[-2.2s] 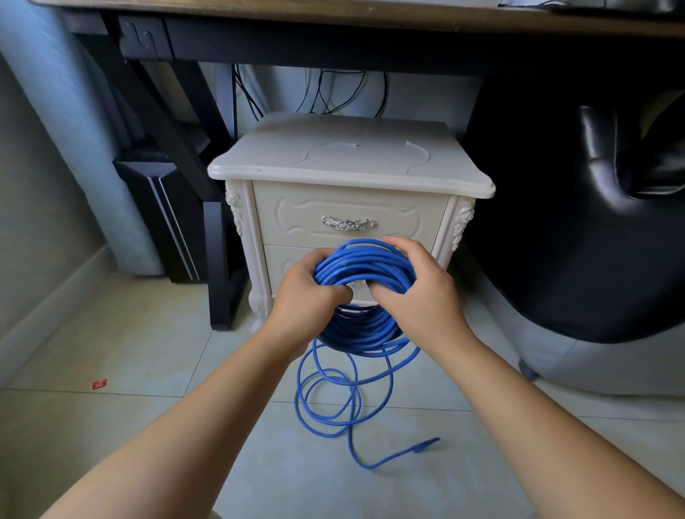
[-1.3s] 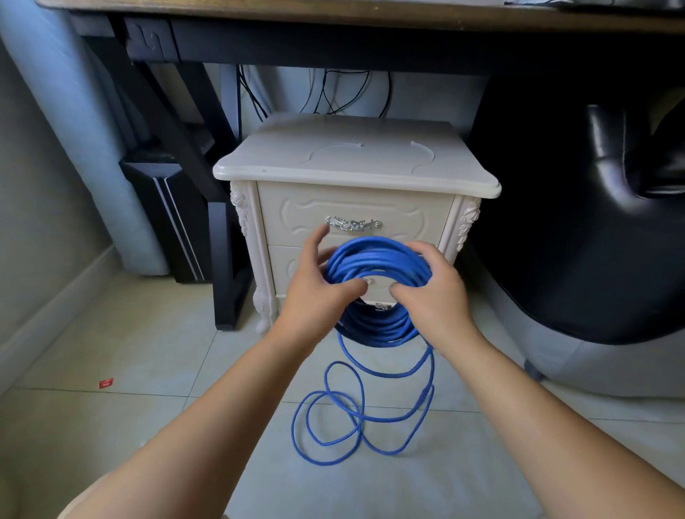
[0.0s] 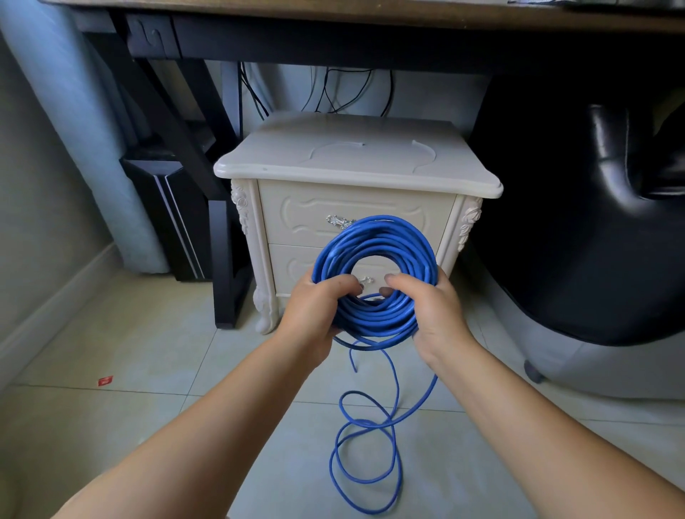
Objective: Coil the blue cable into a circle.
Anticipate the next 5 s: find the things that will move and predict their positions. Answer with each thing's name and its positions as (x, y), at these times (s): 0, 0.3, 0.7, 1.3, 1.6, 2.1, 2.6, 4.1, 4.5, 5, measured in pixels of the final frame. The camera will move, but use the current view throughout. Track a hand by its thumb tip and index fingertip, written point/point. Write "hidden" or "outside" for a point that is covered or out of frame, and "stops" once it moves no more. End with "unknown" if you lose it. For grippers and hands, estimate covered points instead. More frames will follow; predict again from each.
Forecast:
blue cable: (376, 280) (385, 288) (372, 311) (356, 273) (370, 277) (373, 311) (371, 313) (371, 316) (367, 286) (375, 269)
left hand: (360, 290)/(356, 277) (369, 283)/(353, 237) (362, 301)/(363, 271) (340, 270)/(330, 262) (360, 277)/(344, 270) (363, 303)/(372, 233) (354, 304)/(363, 280) (358, 310)/(371, 268) (346, 283)/(350, 253) (364, 279)/(355, 267)
right hand: (386, 287)/(397, 267) (399, 289)/(403, 253) (377, 301)/(374, 252) (365, 284)/(378, 267) (381, 292)/(392, 270) (387, 306)/(370, 266) (372, 296)/(378, 252) (380, 311)/(367, 258) (372, 273)/(398, 231) (388, 286)/(397, 264)

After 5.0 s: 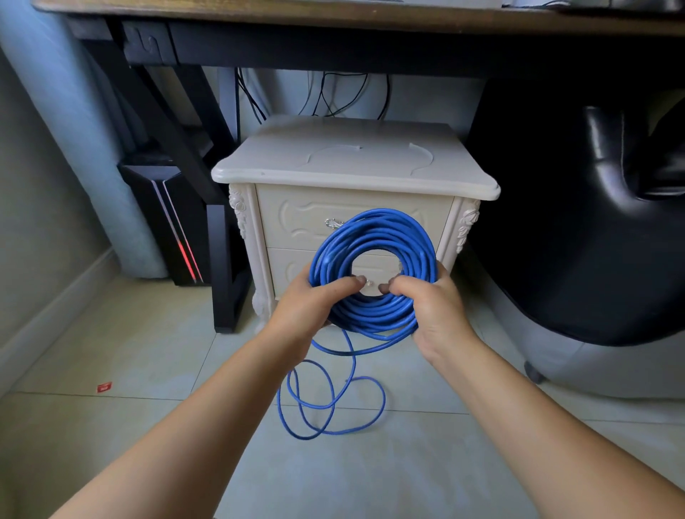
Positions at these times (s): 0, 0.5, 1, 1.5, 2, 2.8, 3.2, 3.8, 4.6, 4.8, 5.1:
blue cable: (374, 273) (367, 312) (364, 292) (368, 288) (369, 326) (359, 279) (372, 275) (372, 322) (366, 281) (376, 287) (378, 310)
left hand: (363, 283)/(354, 272) (360, 309)/(368, 261) (341, 287)/(337, 262) (350, 293)/(344, 280) (356, 314)/(372, 258) (338, 282)/(333, 263) (357, 280)/(338, 250) (354, 316)/(367, 278) (349, 297)/(343, 281) (367, 293)/(359, 283) (377, 310)/(365, 241)
right hand: (387, 290)/(396, 268) (379, 308)/(363, 262) (373, 291)/(386, 245) (383, 295)/(393, 270) (375, 320)/(362, 275) (365, 281)/(383, 257) (388, 291)/(394, 265) (378, 316)/(365, 272) (375, 285)/(384, 268) (389, 294)/(396, 273) (388, 307)/(381, 264)

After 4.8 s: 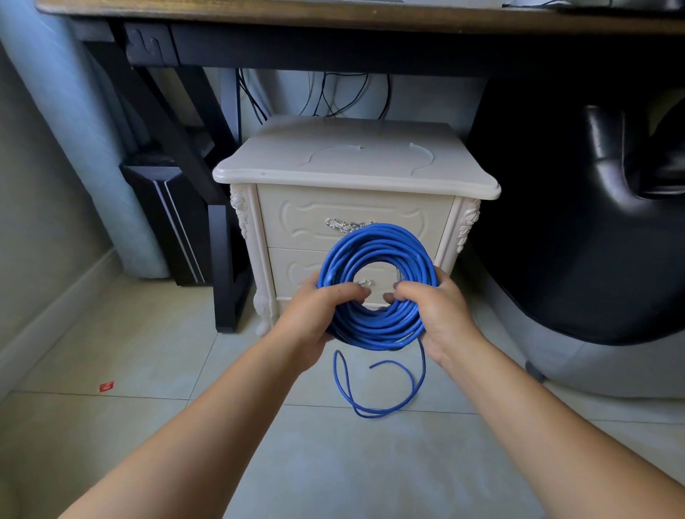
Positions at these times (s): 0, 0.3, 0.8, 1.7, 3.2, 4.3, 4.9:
blue cable: (377, 286) (379, 309) (372, 317) (375, 289) (364, 279) (368, 298) (365, 283)
left hand: (368, 292)/(360, 282) (377, 309)/(366, 241) (358, 308)/(363, 273) (363, 289)/(350, 272) (346, 288)/(337, 275) (347, 291)/(344, 269) (349, 285)/(345, 278)
right hand: (390, 293)/(397, 272) (389, 306)/(381, 263) (374, 300)/(374, 241) (393, 290)/(402, 263) (376, 292)/(385, 259) (372, 280)/(389, 242) (377, 286)/(392, 259)

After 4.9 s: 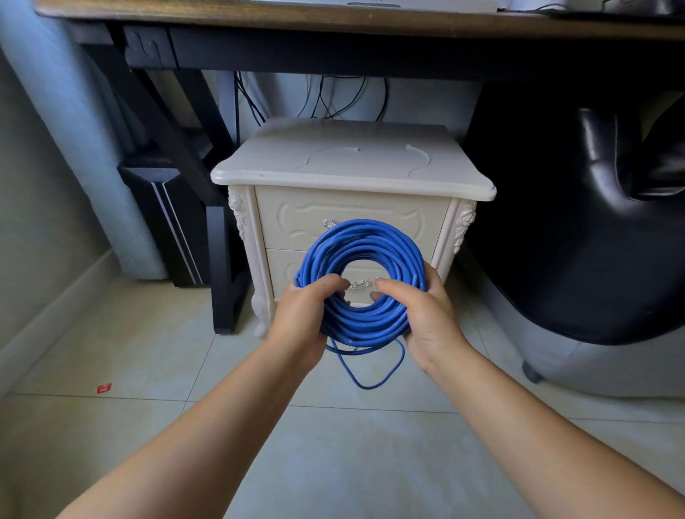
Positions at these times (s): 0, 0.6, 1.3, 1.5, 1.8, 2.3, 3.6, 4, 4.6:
blue cable: (362, 284) (370, 318) (363, 282) (356, 272) (357, 275) (364, 313) (345, 279) (365, 281) (360, 310)
left hand: (346, 286)/(342, 278) (367, 317)/(361, 242) (339, 281)/(333, 261) (335, 278)/(330, 269) (341, 285)/(340, 281) (358, 304)/(348, 233) (324, 280)/(318, 268) (348, 289)/(344, 288) (341, 307)/(346, 266)
right hand: (374, 286)/(389, 259) (380, 310)/(368, 259) (374, 274)/(385, 252) (372, 269)/(376, 257) (361, 287)/(382, 264) (372, 312)/(371, 269) (351, 296)/(368, 262) (378, 298)/(386, 269) (376, 313)/(362, 259)

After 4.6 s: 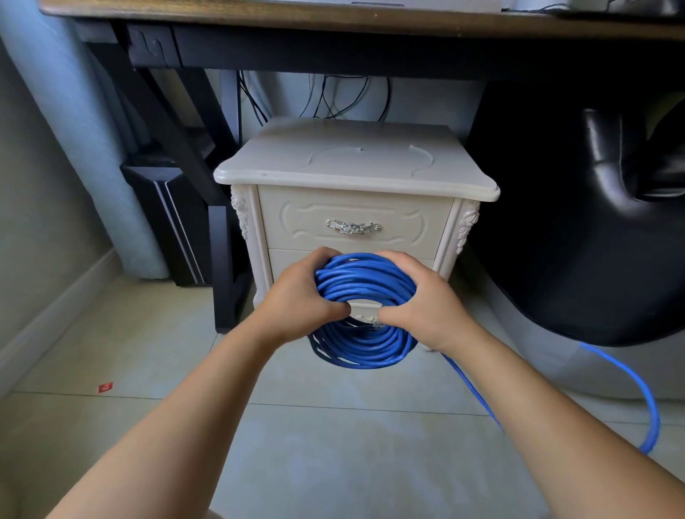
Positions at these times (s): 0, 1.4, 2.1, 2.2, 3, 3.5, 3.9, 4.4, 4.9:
blue cable: (364, 310) (377, 282) (368, 282) (367, 284) (375, 284) (367, 308) (363, 297) (386, 272) (391, 265)
left hand: (345, 307)/(350, 266) (371, 282)/(350, 237) (350, 287)/(346, 249) (350, 286)/(346, 255) (368, 283)/(343, 232) (351, 290)/(347, 266) (343, 282)/(339, 271) (369, 258)/(381, 271) (395, 294)/(380, 275)
right hand: (380, 313)/(366, 259) (391, 284)/(402, 240) (375, 277)/(394, 243) (375, 278)/(391, 250) (391, 285)/(397, 248) (374, 286)/(380, 243) (370, 286)/(384, 255) (401, 279)/(407, 272) (398, 285)/(397, 278)

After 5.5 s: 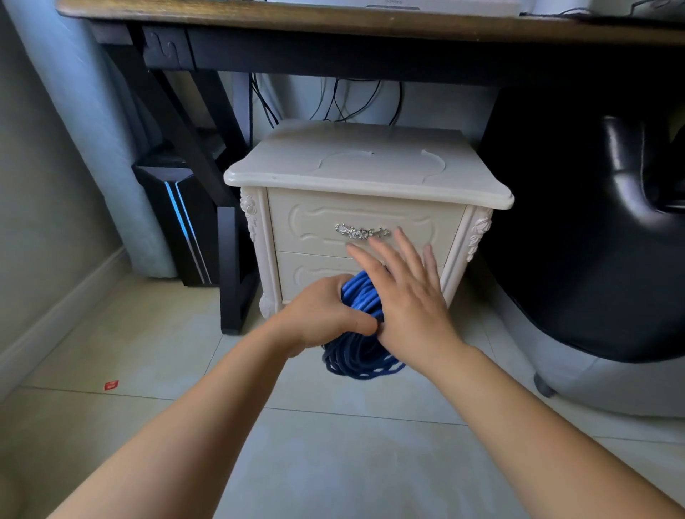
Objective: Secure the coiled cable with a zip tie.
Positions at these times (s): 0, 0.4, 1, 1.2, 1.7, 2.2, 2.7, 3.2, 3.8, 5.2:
blue cable: (364, 324) (366, 327) (341, 269) (349, 267) (354, 267) (349, 271) (344, 272) (339, 273) (371, 291) (368, 288)
white zip tie: (443, 163) (443, 163) (443, 163) (443, 163) (434, 168) (430, 166) (421, 158) (406, 251) (386, 272) (384, 257)
left hand: (372, 328)/(374, 305) (375, 332)/(374, 301) (332, 273)/(320, 264) (337, 271)/(329, 260) (344, 271)/(337, 258) (339, 275)/(330, 263) (334, 276)/(322, 265) (332, 277)/(326, 270) (368, 293)/(359, 282) (365, 293)/(354, 230)
right hand: (376, 312)/(356, 241) (379, 307)/(358, 274) (429, 195)/(413, 174) (437, 182)/(421, 157) (442, 180)/(435, 186) (439, 177)/(433, 184) (433, 142)/(422, 141) (437, 206)/(433, 203) (395, 257)/(388, 258) (379, 264)/(372, 262)

